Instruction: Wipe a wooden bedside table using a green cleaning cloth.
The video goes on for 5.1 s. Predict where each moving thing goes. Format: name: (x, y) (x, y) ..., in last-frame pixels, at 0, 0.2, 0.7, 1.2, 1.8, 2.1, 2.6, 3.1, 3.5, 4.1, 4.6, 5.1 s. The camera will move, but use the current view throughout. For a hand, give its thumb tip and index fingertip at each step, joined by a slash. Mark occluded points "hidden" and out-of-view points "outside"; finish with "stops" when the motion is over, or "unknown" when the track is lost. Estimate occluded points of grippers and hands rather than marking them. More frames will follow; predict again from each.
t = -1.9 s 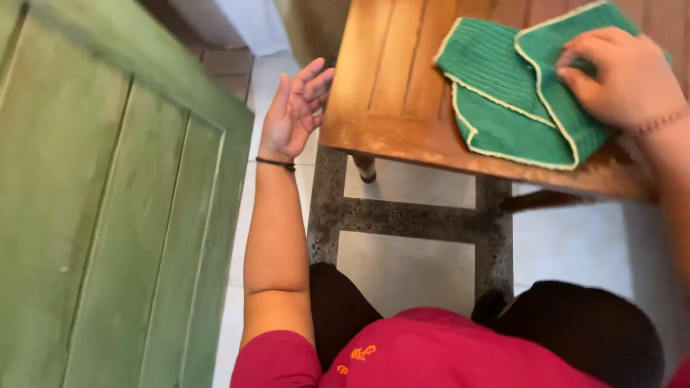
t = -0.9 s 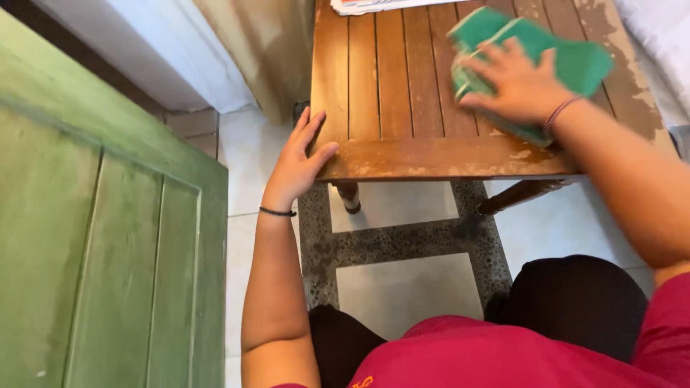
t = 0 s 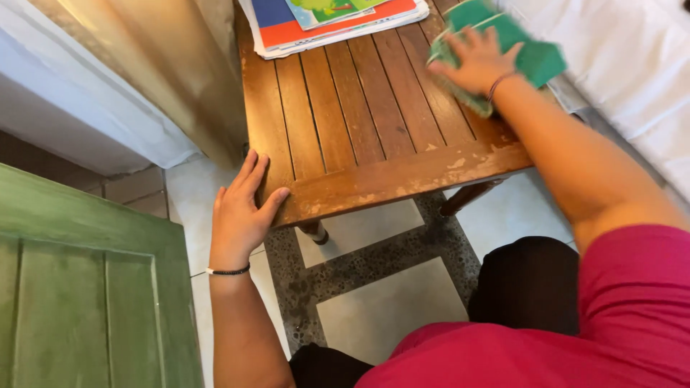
green cleaning cloth: (494, 54) (434, 138) (557, 133) (567, 108) (380, 177) (501, 134) (503, 84) (503, 74) (375, 156) (295, 155) (286, 144) (308, 222)
left hand: (285, 191)/(263, 157) (282, 188)/(260, 153) (277, 187)/(254, 148) (300, 194)/(272, 156) (312, 180)/(287, 144) (326, 186)/(309, 157) (327, 186)/(311, 159) (325, 188)/(309, 163) (362, 182)/(315, 132) (346, 137)/(298, 102) (308, 119)/(252, 92) (306, 212)/(276, 199)
right hand: (431, 70)/(447, 33) (394, 193)/(379, 140) (505, 173)/(516, 143) (524, 145)/(530, 113) (343, 225)/(333, 172) (447, 142)/(445, 100) (448, 87)/(454, 48) (446, 75)/(455, 37) (365, 107)/(346, 82) (487, 132)/(489, 104) (485, 130)/(488, 98) (495, 137)/(497, 111)

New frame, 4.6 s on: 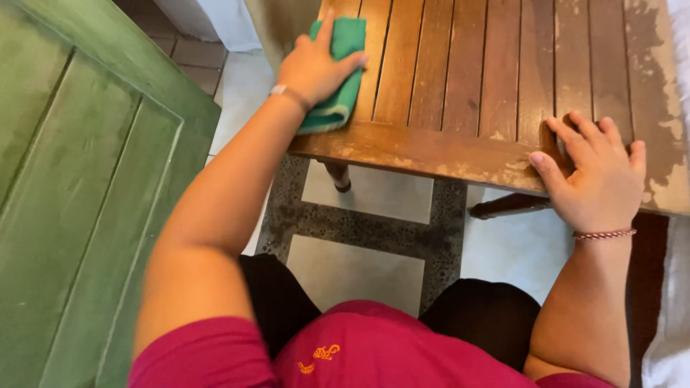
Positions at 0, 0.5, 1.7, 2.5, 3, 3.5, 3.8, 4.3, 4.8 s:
green cleaning cloth: (332, 75) (310, 155) (311, 133) (318, 136) (455, 149) (438, 136) (589, 82) (614, 56) (621, 166)
left hand: (364, 60)/(325, 6) (311, 144)/(291, 117) (360, 162)/(356, 138) (390, 152)/(368, 96) (504, 186)/(525, 113) (367, 156)/(358, 93) (363, 154)/(352, 95) (364, 154)/(353, 97) (361, 145)/(352, 91)
right hand: (532, 155)/(557, 123) (540, 169)/(559, 143) (535, 162)/(558, 140) (539, 159)/(555, 138) (548, 158)/(550, 134) (378, 163)/(387, 99) (514, 75)/(549, 38) (590, 23)/(632, 5) (611, 143)/(656, 126)

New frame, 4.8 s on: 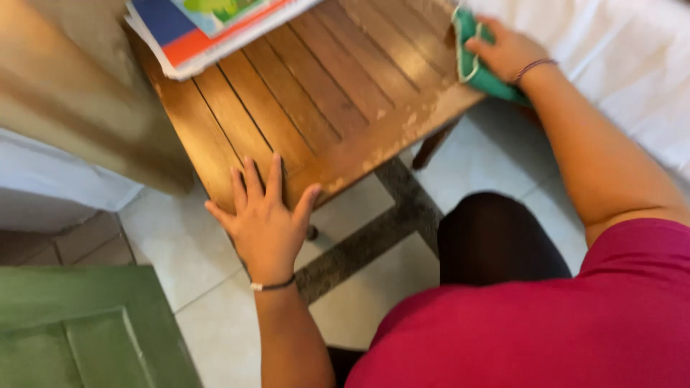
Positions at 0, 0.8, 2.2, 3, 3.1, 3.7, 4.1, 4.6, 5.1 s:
green cleaning cloth: (483, 63) (418, 160) (423, 24) (420, 13) (399, 19) (417, 21) (349, 158) (460, 72) (450, 38)
left hand: (317, 191)/(275, 158) (324, 188)/(284, 155) (319, 190)/(278, 160) (319, 186)/(277, 156) (320, 187)/(279, 158) (318, 184)/(275, 155) (288, 185)/(270, 158) (292, 187)/(273, 161) (303, 187)/(279, 162)
right hand: (466, 53)/(479, 24) (362, 185)/(362, 170) (383, 21)/outside (376, 22)/outside (351, 31)/outside (370, 29)/outside (326, 215)/(295, 170) (441, 119)/(426, 98) (428, 26)/outside

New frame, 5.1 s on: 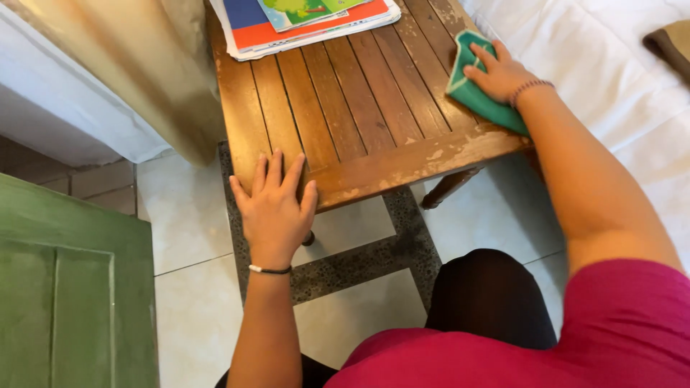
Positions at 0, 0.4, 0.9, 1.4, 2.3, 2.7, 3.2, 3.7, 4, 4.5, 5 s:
green cleaning cloth: (483, 86) (403, 81) (333, 113) (487, 79) (475, 126) (489, 93) (487, 83) (335, 167) (470, 131) (466, 72) (328, 158)
left hand: (313, 183)/(298, 154) (320, 183)/(293, 149) (323, 181)/(275, 138) (319, 184)/(290, 154) (293, 183)/(284, 140) (296, 186)/(291, 152) (299, 183)/(293, 150) (305, 170)/(271, 135) (311, 177)/(283, 144) (312, 179)/(285, 153) (307, 175)/(274, 142)
right hand: (466, 71)/(474, 42) (360, 88)/(371, 55) (296, 138)/(287, 102) (473, 67)/(486, 41) (432, 170)/(441, 132) (468, 86)/(477, 53) (446, 71)/(461, 44) (296, 213)/(285, 184) (432, 144)/(435, 112) (447, 59)/(463, 34) (293, 187)/(276, 152)

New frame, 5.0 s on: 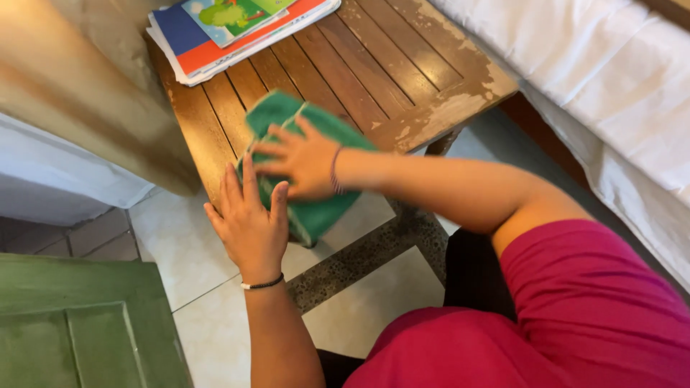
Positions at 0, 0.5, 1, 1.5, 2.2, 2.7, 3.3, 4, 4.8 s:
green cleaning cloth: (307, 162) (446, 57) (329, 154) (241, 167) (240, 197) (214, 98) (233, 155) (327, 158) (399, 119)
left hand: (288, 184)/(248, 158) (294, 181)/(247, 156) (355, 173)/(289, 128) (280, 143)/(223, 124) (238, 163)/(197, 158) (211, 80)/(182, 89) (232, 131)/(183, 124) (371, 174)/(371, 138) (474, 145)/(445, 86)
right hand: (279, 199)/(253, 167) (425, 46)/(437, 16) (335, 113)/(314, 80) (428, 95)/(424, 63) (421, 97)/(425, 71) (423, 92)/(423, 63) (427, 98)/(427, 70) (432, 91)/(430, 64) (443, 85)/(436, 65)

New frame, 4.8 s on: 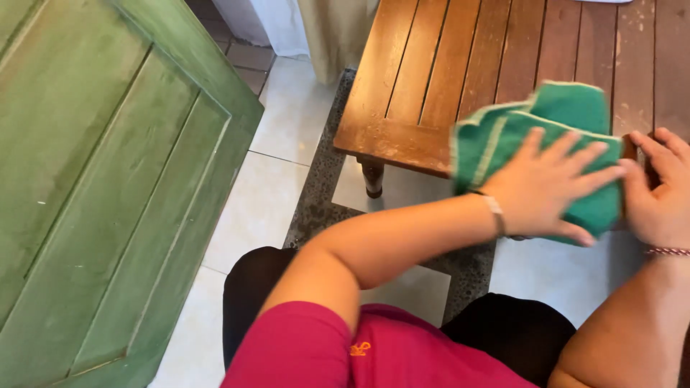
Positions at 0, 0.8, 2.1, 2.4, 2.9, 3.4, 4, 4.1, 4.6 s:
green cleaning cloth: (539, 156) (403, 123) (387, 75) (545, 120) (537, 128) (658, 89) (650, 129) (655, 85) (642, 108)
left hand: (592, 246)/(626, 163) (453, 162)/(455, 102) (447, 76)/(422, 31) (605, 159)/(617, 96) (378, 137)/(373, 89) (370, 136)/(360, 92) (370, 126)/(359, 83) (372, 126)/(360, 84) (369, 130)/(364, 93)
right hand: (622, 164)/(636, 139) (605, 161)/(630, 140) (597, 158)/(621, 138) (625, 154)/(644, 125) (469, 142)/(490, 91) (615, 53)/(660, 37) (641, 106)/(677, 86) (645, 62)/(678, 42) (606, 86)/(649, 62)

